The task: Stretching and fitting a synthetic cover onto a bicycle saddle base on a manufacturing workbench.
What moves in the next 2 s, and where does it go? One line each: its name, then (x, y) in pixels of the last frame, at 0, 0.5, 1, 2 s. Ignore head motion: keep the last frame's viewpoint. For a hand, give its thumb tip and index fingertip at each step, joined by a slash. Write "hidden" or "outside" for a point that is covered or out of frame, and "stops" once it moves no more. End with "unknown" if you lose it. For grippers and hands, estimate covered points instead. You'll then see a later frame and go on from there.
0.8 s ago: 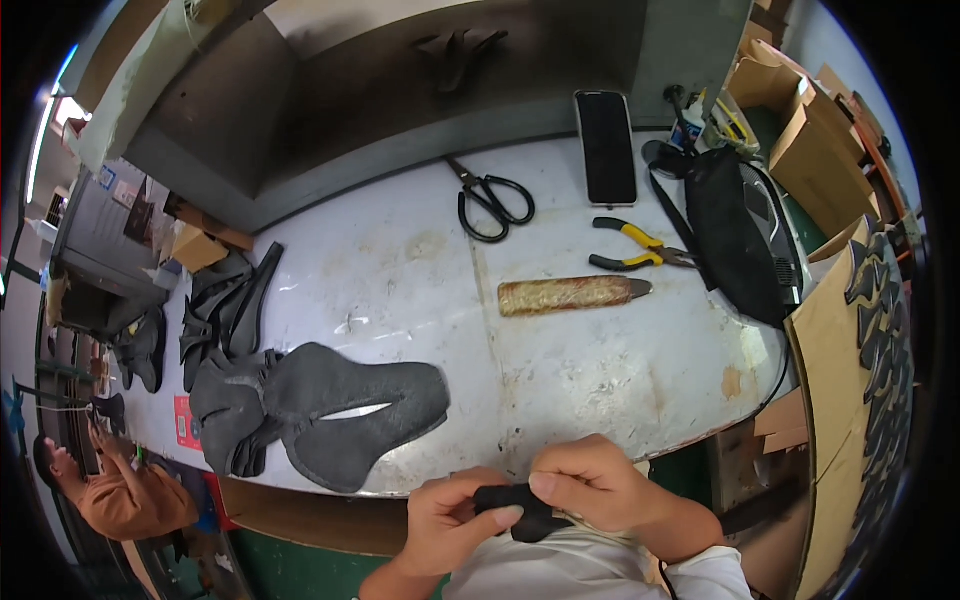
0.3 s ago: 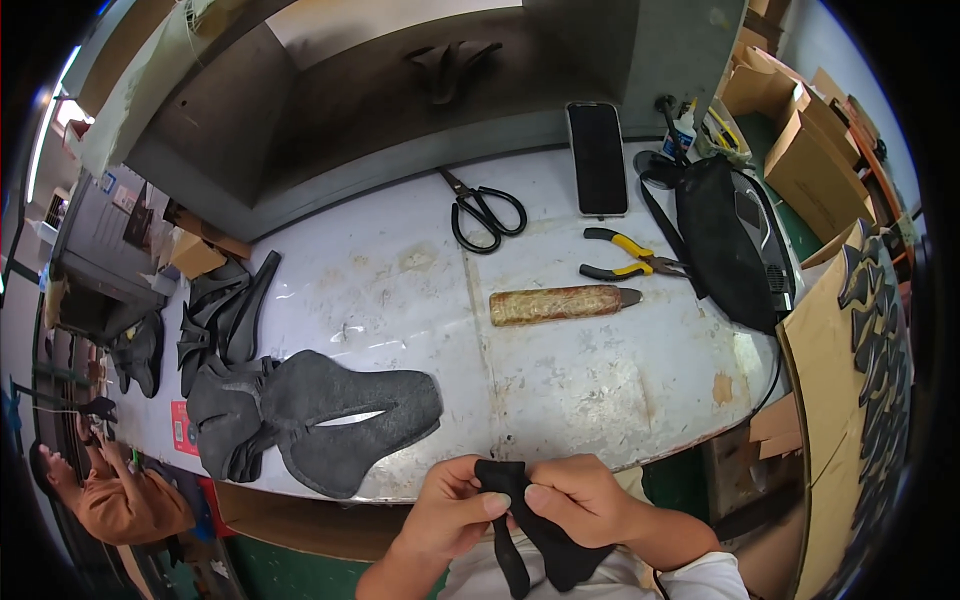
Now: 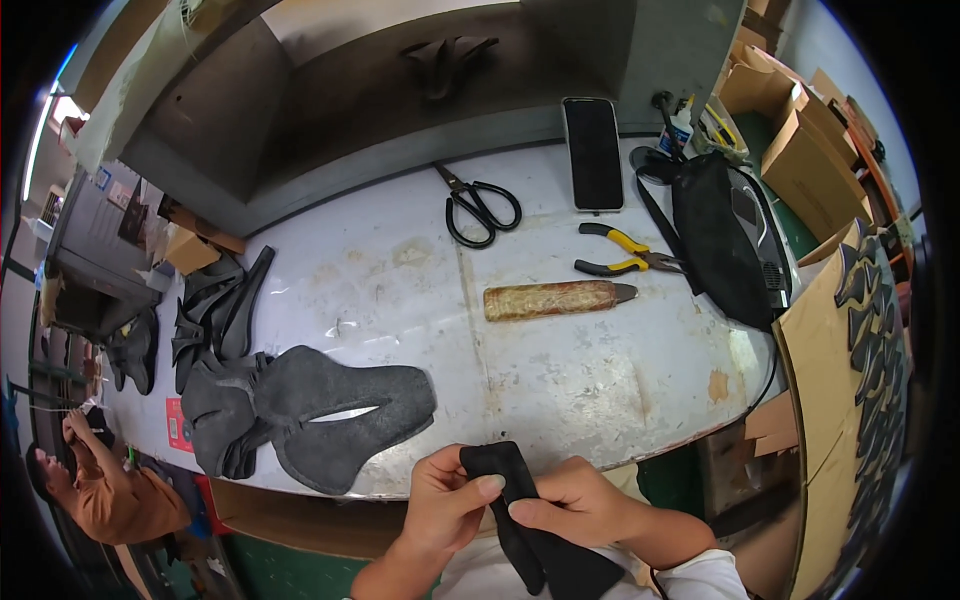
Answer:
black synthetic cover piece: (535, 528) (506, 511) (490, 501) (534, 531)
left hand: (494, 480)/(492, 460) (469, 464)/(470, 440) (447, 448)/(446, 429) (538, 465)/(531, 482)
right hand: (519, 506)/(531, 520) (527, 549)/(548, 547) (547, 548)/(579, 532) (572, 483)/(550, 469)

